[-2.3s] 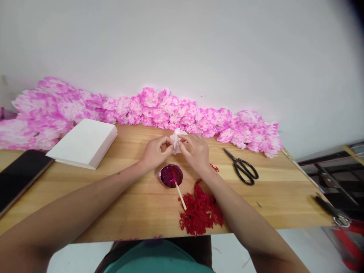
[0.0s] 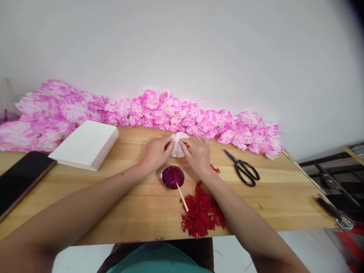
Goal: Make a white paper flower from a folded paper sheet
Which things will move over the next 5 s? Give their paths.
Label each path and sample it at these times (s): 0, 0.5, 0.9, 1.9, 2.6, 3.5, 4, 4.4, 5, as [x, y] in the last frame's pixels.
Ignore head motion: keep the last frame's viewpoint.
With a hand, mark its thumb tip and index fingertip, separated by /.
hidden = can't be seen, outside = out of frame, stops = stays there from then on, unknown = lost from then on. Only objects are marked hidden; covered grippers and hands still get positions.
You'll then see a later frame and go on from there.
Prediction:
left hand: [173, 143]/[172, 149] [173, 143]/[173, 144] [172, 142]/[172, 149] [174, 141]/[171, 149] [178, 144]/[173, 153] [179, 142]/[176, 153] [181, 149]/[177, 156] [179, 145]/[176, 154] [179, 148]/[178, 155]
right hand: [181, 142]/[178, 143] [182, 143]/[179, 143] [184, 140]/[182, 142] [183, 140]/[180, 142] [184, 139]/[183, 143] [193, 135]/[189, 143] [186, 139]/[186, 145] [196, 134]/[190, 145] [188, 139]/[187, 143]

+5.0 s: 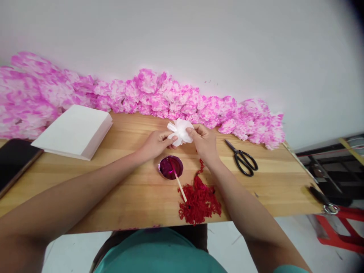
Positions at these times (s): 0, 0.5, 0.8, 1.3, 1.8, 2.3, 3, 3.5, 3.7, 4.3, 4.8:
white paper flower: [181, 132] [176, 126] [177, 128] [174, 125] [174, 126] [174, 125] [175, 126] [173, 125] [173, 124] [175, 126] [176, 128]
left hand: [179, 138]/[177, 145] [177, 133]/[175, 141] [178, 137]/[174, 144] [175, 131]/[173, 139] [176, 132]/[173, 140] [176, 132]/[173, 140] [175, 132]/[174, 140] [173, 128]/[172, 134] [172, 127]/[172, 134] [175, 132]/[176, 136] [177, 137]/[175, 142]
right hand: [189, 128]/[187, 132] [183, 132]/[185, 135] [185, 131]/[186, 135] [198, 123]/[194, 129] [183, 134]/[184, 136] [190, 128]/[187, 129] [180, 137]/[183, 134] [184, 134]/[187, 137] [186, 132]/[189, 136] [186, 131]/[185, 130] [183, 133]/[185, 138]

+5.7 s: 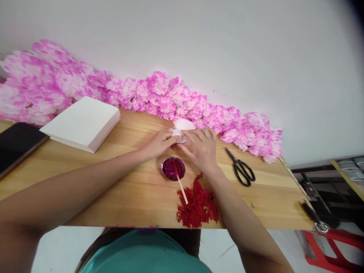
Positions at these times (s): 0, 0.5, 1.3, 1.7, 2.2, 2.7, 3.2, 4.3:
white paper flower: [183, 130] [183, 136] [184, 133] [185, 134] [186, 139] [185, 138] [183, 136] [180, 135]
left hand: [181, 137]/[178, 146] [182, 138]/[179, 137] [178, 139]/[176, 139] [176, 140]/[176, 141] [178, 141]/[175, 142] [176, 139]/[174, 141] [176, 138]/[175, 139] [182, 137]/[183, 140]
right hand: [181, 143]/[180, 134] [189, 136]/[185, 139] [189, 136]/[185, 135] [183, 138]/[185, 139] [193, 132]/[190, 137] [202, 130]/[199, 129] [190, 139]/[186, 138] [198, 131]/[195, 120]

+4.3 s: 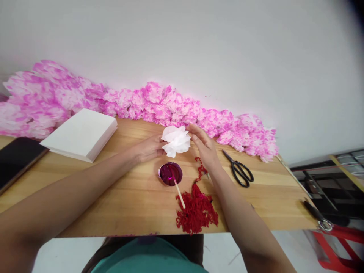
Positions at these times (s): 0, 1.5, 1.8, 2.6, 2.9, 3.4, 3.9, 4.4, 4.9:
left hand: [177, 142]/[179, 145] [175, 132]/[182, 136] [180, 145]/[179, 142] [173, 148]/[176, 145] [170, 147]/[173, 143] [171, 148]/[177, 143] [174, 141]/[173, 134] [174, 141]/[171, 134] [174, 136]/[172, 131]
right hand: [192, 135]/[189, 125] [187, 141]/[187, 136] [184, 143]/[184, 138] [181, 145]/[180, 144] [194, 138]/[192, 136] [178, 146]/[175, 143] [191, 137]/[187, 131] [180, 147]/[177, 145] [175, 147]/[182, 125]

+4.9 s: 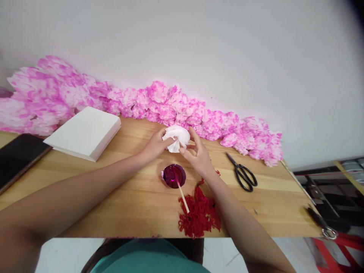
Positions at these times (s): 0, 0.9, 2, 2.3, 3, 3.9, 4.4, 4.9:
white paper flower: [176, 138] [192, 134] [186, 137] [184, 136] [183, 138] [182, 143] [181, 138] [181, 139]
left hand: [178, 138]/[176, 132] [182, 142]/[178, 151] [181, 141]/[178, 144] [180, 140]/[177, 143] [180, 142]/[177, 148] [182, 149]/[174, 155] [177, 139]/[176, 145] [178, 142]/[178, 142]
right hand: [179, 148]/[187, 127] [194, 138]/[201, 126] [186, 142]/[193, 129] [198, 139]/[201, 127] [188, 143]/[183, 142] [190, 140]/[186, 142] [190, 143]/[186, 141] [189, 142]/[187, 144]

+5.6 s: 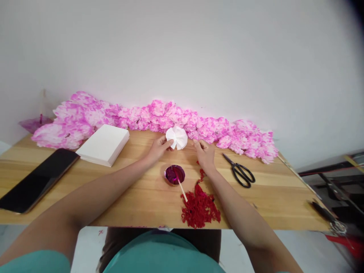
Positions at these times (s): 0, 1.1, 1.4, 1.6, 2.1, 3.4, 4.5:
left hand: [175, 141]/[174, 141] [173, 139]/[172, 144] [173, 139]/[173, 142] [174, 141]/[173, 141] [174, 142]/[173, 142] [177, 148]/[178, 149] [176, 147]/[177, 148]

